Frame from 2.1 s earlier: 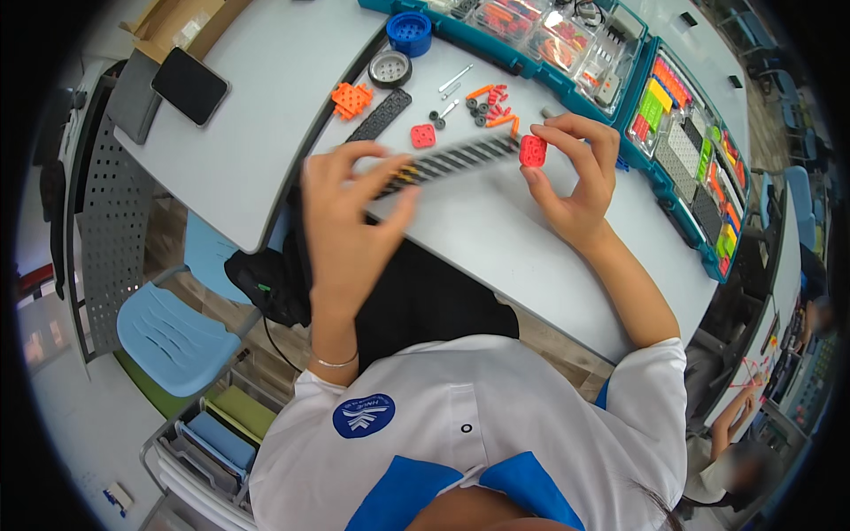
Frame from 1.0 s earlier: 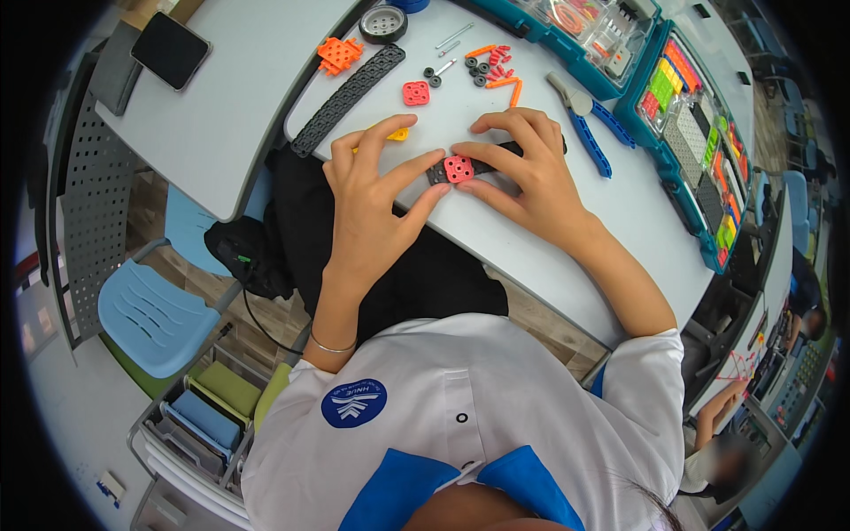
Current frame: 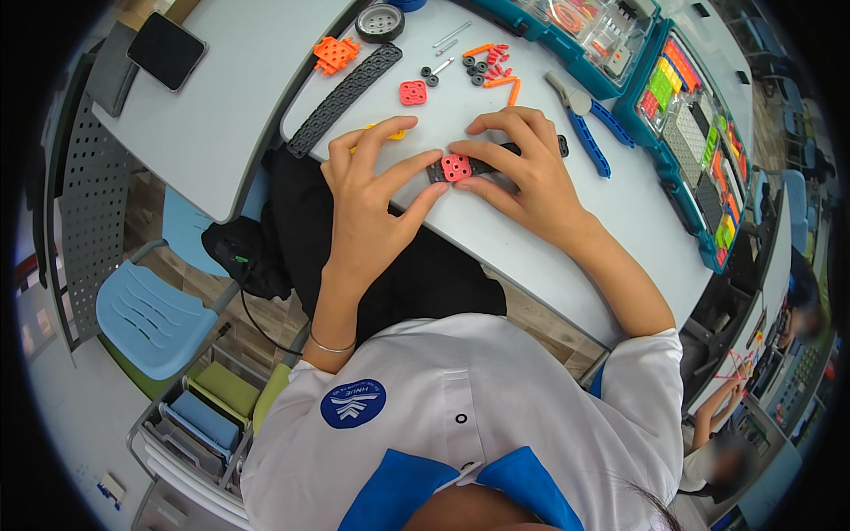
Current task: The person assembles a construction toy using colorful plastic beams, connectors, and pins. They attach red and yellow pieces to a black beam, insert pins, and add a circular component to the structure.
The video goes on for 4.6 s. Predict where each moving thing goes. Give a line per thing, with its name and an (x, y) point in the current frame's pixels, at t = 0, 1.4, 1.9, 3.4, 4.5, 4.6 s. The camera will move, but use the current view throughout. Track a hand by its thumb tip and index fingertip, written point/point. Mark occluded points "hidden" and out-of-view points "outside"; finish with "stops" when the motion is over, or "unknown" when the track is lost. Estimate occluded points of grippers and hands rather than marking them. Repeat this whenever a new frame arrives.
red square plate: (456, 167) (464, 170) (456, 181) (426, 154) stops
right hand: (466, 188)/(459, 153) (467, 196)/(474, 158) (501, 88)/(502, 79) (463, 172)/(450, 148) (509, 87)/(509, 77) (505, 102)/(506, 91)

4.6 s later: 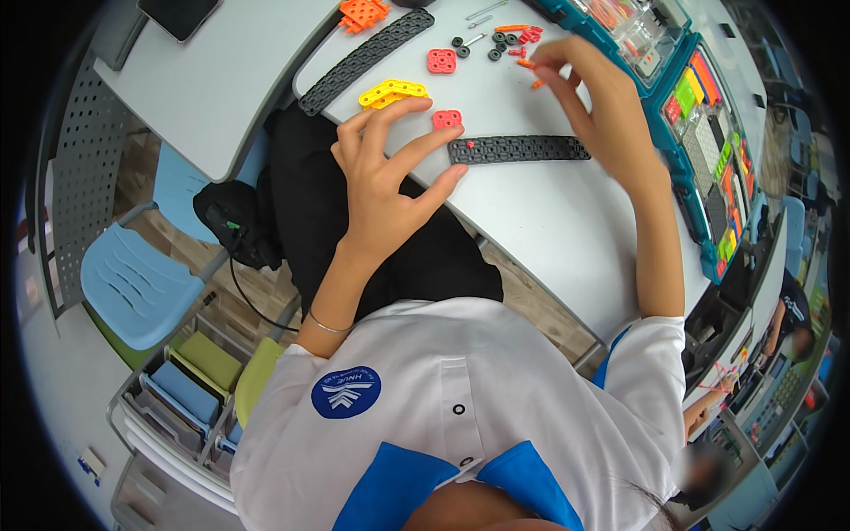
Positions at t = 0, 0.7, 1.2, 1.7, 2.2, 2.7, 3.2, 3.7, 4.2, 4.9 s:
long black perforated beam: (521, 147) (477, 145) (466, 149) (463, 148) (508, 148) (510, 149) (512, 149) (502, 150) (493, 150) (479, 149)
right hand: (536, 79)/(538, 68) (494, 160)/(495, 148) (491, 162)/(488, 145) (485, 157)/(482, 142) (491, 173)/(479, 150) (516, 99)/(517, 90) (526, 42)/(537, 32) (493, 147)/(492, 137) (501, 160)/(488, 143) (498, 147)/(484, 119)

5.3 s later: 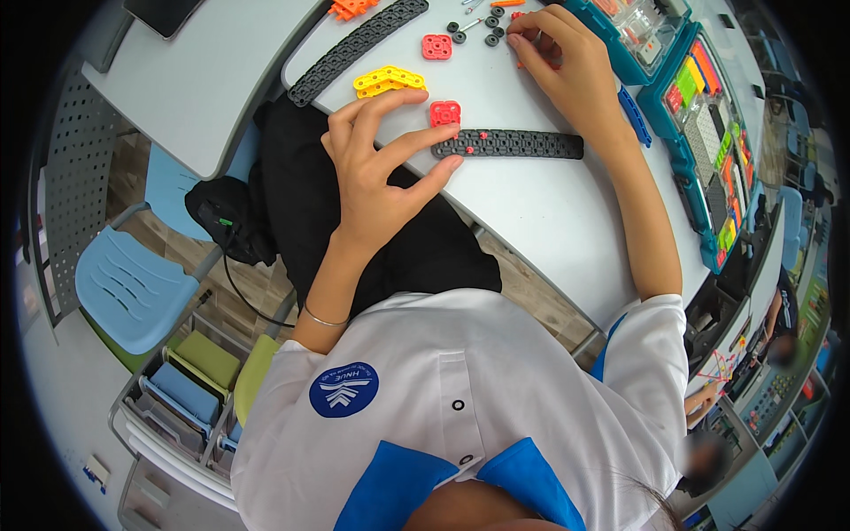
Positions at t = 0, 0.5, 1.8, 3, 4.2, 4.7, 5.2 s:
long black perforated beam: (483, 143) (493, 143) (478, 140) (505, 136) stops
red square plate: (445, 114) (445, 114) (445, 114) (445, 129) (451, 128) (452, 131) (448, 123)
short metal axle: hidden hidden hidden hidden (494, 96) (493, 131) (479, 128)
right hand: (520, 40)/(524, 33) (498, 161)/(497, 150) (479, 158)/(494, 148) (510, 155)/(513, 122) (492, 116)/(480, 94) (490, 138)/(486, 120) (486, 151)/(488, 109)

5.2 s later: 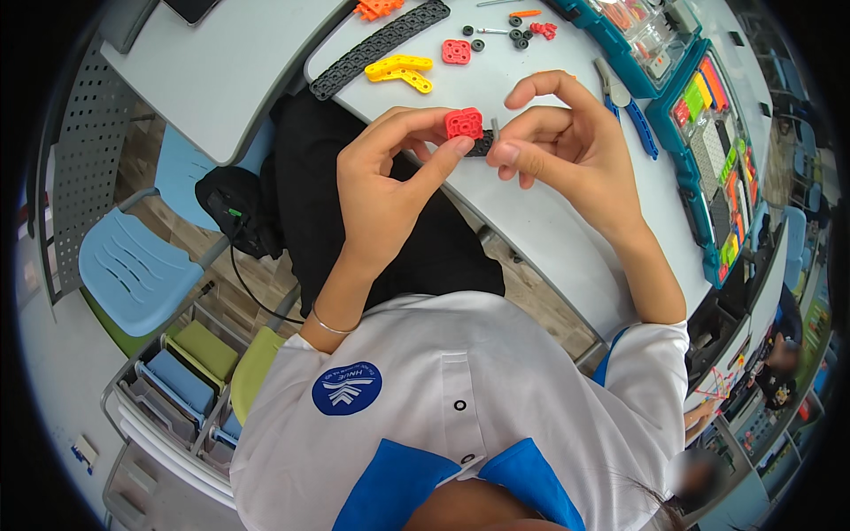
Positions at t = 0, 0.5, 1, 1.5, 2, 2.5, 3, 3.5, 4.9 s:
long black perforated beam: (483, 143) (483, 143) (483, 143) (483, 143) (483, 143) (483, 143) (483, 143) (532, 138) (530, 139)
red square plate: (464, 125) (473, 136) (476, 132) (480, 135) (474, 145) (454, 157) (507, 159) (504, 138) (489, 150)
short metal axle: (495, 129) (478, 150) (487, 153) (489, 157) (475, 163) (494, 162) (512, 161) hidden (492, 162)
left hand: (460, 148)/(456, 116) (461, 154)/(463, 125) (461, 154)/(464, 121) (480, 187)/(473, 122) (467, 185)/(467, 135) (455, 169)/(448, 135) (481, 190)/(468, 148) (471, 165)/(469, 131) (479, 165)/(477, 127)
right hand: (500, 153)/(503, 113) (487, 161)/(508, 134) (490, 156)/(495, 137) (494, 159)/(489, 137) (482, 167)/(485, 146) (479, 184)/(472, 154) (509, 175)/(519, 143) (509, 161)/(509, 127) (509, 161)/(504, 131)

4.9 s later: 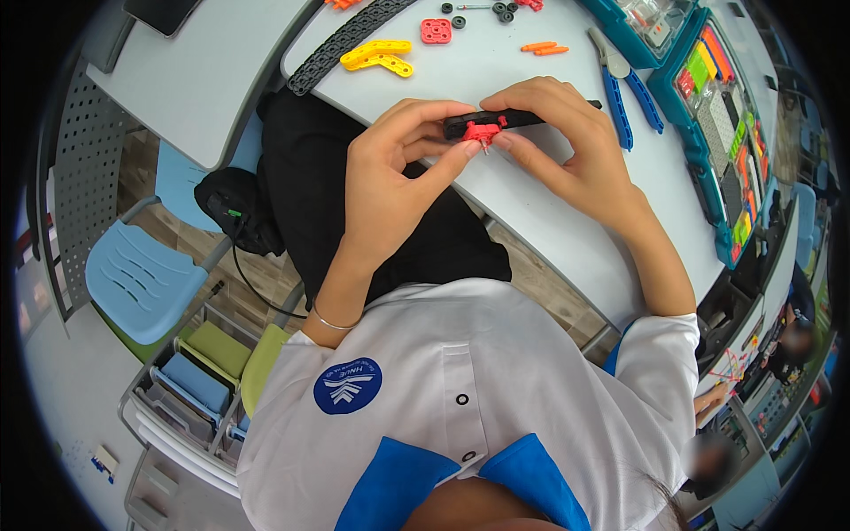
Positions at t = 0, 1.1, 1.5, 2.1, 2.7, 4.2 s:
long black perforated beam: (521, 117) (515, 129) (522, 132) (525, 142) (513, 108) (522, 88)
red square plate: (481, 131) (480, 135) (482, 135) (486, 142) (471, 108) (478, 89)
small red pin: (502, 119) (502, 129) hidden hidden (493, 98) (501, 83)
small red pin: hidden hidden (507, 134) (512, 144) (494, 114) (499, 94)
short metal axle: (483, 143) (481, 150) (483, 151) (486, 150) (474, 108) hidden
left hand: (470, 148)/(466, 108) (467, 147)/(464, 110) (466, 145)/(466, 113) (470, 153)/(479, 117) (445, 124)/(438, 89) (380, 91)/(367, 68)
right hand: (502, 142)/(494, 110) (494, 150)/(489, 117) (500, 149)/(492, 123) (487, 162)/(498, 132) (505, 127)/(496, 87) (509, 105)/(515, 73)

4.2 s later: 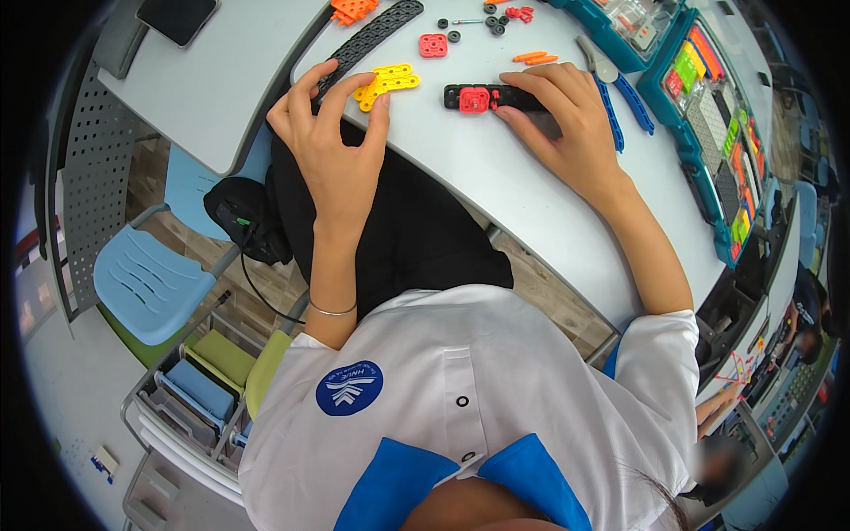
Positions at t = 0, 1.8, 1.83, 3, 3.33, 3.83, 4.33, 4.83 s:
long black perforated beam: (515, 97) (535, 105) (535, 105) (525, 108) (523, 103) (513, 101) (515, 103) (514, 95)
yellow angled beam: (382, 86) (510, 108) (513, 102) (501, 83) (499, 75) (486, 77) (488, 82) (483, 76)
left hand: (383, 103)/(371, 81) (489, 116)/(485, 73) (487, 115)/(479, 70) (503, 117)/(486, 82) (497, 113)/(478, 73) (380, 90)/(371, 66) (384, 86)/(375, 65) (355, 11)/outside
right hand: (504, 114)/(509, 83) (511, 118)/(508, 90) (512, 116)/(511, 89) (500, 97)/(502, 76) (513, 96)/(504, 66) (517, 110)/(515, 82) stops

